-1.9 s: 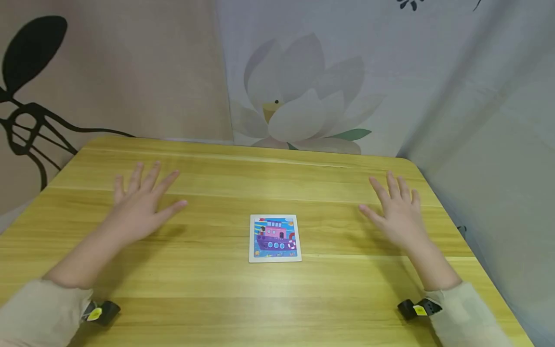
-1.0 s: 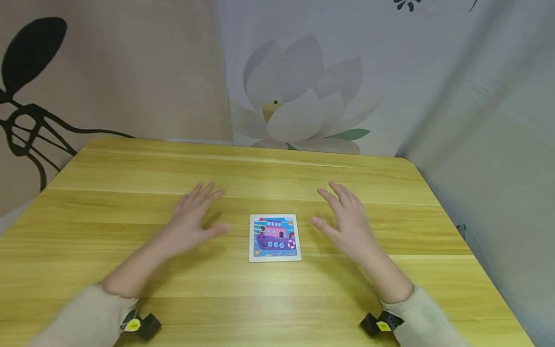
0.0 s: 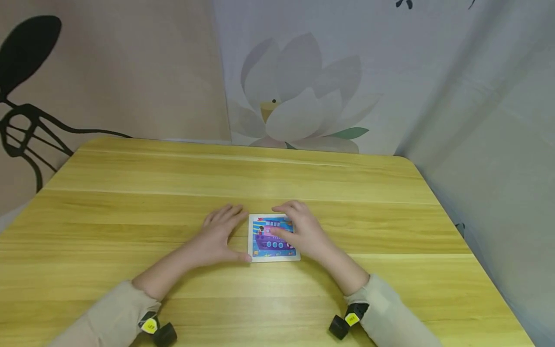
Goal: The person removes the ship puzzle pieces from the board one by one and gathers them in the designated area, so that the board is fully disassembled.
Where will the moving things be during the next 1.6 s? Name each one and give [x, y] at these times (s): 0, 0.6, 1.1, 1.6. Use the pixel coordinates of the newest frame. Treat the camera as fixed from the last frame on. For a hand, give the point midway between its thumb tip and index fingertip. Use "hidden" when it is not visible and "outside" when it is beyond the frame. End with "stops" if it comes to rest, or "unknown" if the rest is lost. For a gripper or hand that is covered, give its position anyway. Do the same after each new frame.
right hand: [266, 219] [255, 223] stops

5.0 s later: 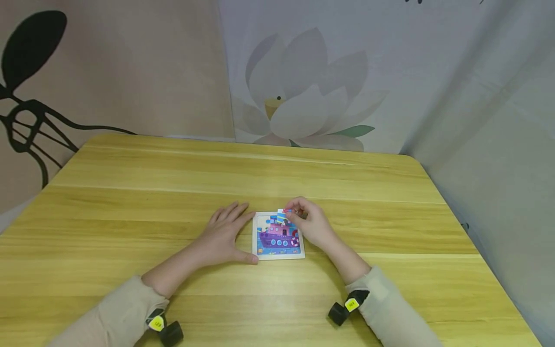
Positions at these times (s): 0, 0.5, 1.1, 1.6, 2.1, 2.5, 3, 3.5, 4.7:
blue and white striped corner puzzle piece: [284, 216] [305, 215] [314, 216] stops
right hand: [281, 212] [303, 211] [310, 211] [309, 214] [309, 213] [310, 207] [292, 210] [274, 217] [264, 222]

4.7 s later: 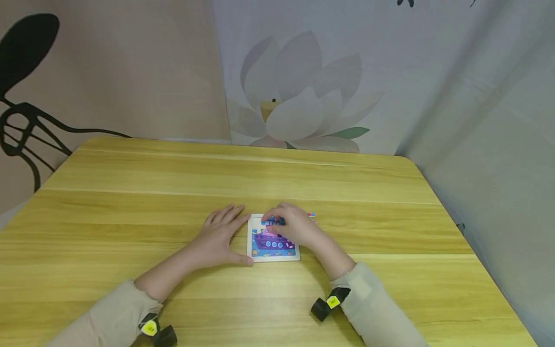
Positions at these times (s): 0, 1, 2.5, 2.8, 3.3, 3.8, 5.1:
puzzle piece with ship cabin windows: [273, 222] [273, 221] [274, 221] [277, 219] [299, 214] [324, 214] [327, 219]
right hand: [259, 224] [260, 222] [266, 216] [270, 213] [291, 210] [316, 209] [320, 216]

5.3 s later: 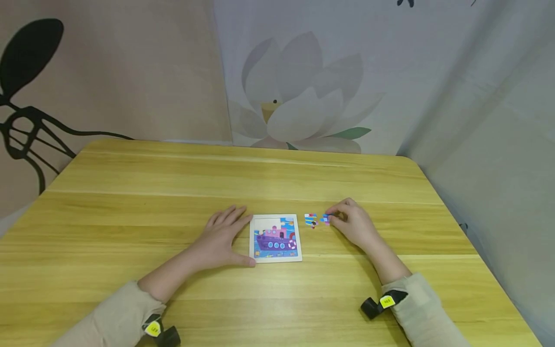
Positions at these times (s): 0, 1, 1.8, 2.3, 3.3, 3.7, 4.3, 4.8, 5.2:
blue sky corner puzzle piece with orange spot: [288, 224] [288, 224] [287, 224] [287, 224] [285, 223] [287, 222] [292, 218] [319, 218] [333, 218]
right hand: [322, 216] [296, 220] [277, 228] [277, 229] [275, 223] [276, 223] [283, 217] [308, 217] [325, 217]

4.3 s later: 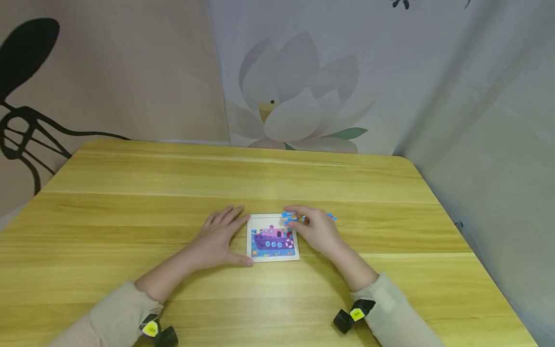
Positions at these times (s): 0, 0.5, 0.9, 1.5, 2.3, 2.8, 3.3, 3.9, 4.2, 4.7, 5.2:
blue sky corner puzzle piece with orange spot: [290, 218] [316, 217] [330, 217] [345, 216] stops
right hand: [281, 216] [305, 217] [322, 216] [336, 215] [336, 217] [338, 213] [326, 212] [292, 225] [279, 227] [262, 234] [256, 236]

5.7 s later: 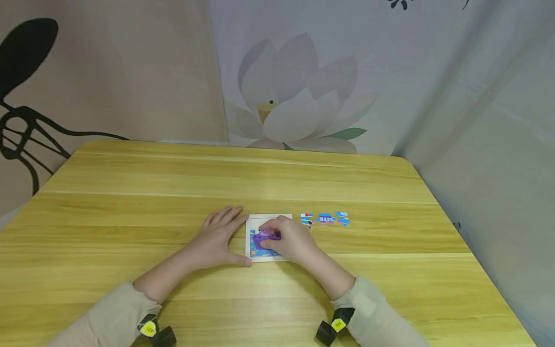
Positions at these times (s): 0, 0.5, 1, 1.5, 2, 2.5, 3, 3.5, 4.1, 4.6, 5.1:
puzzle piece with purple ship bow: [258, 237] [258, 236] [258, 236] [259, 234] [259, 235] [259, 234] [262, 233] [287, 230] [308, 235] stops
right hand: [255, 237] [255, 237] [256, 235] [258, 231] [258, 232] [258, 231] [262, 228] [286, 226] [306, 231] stops

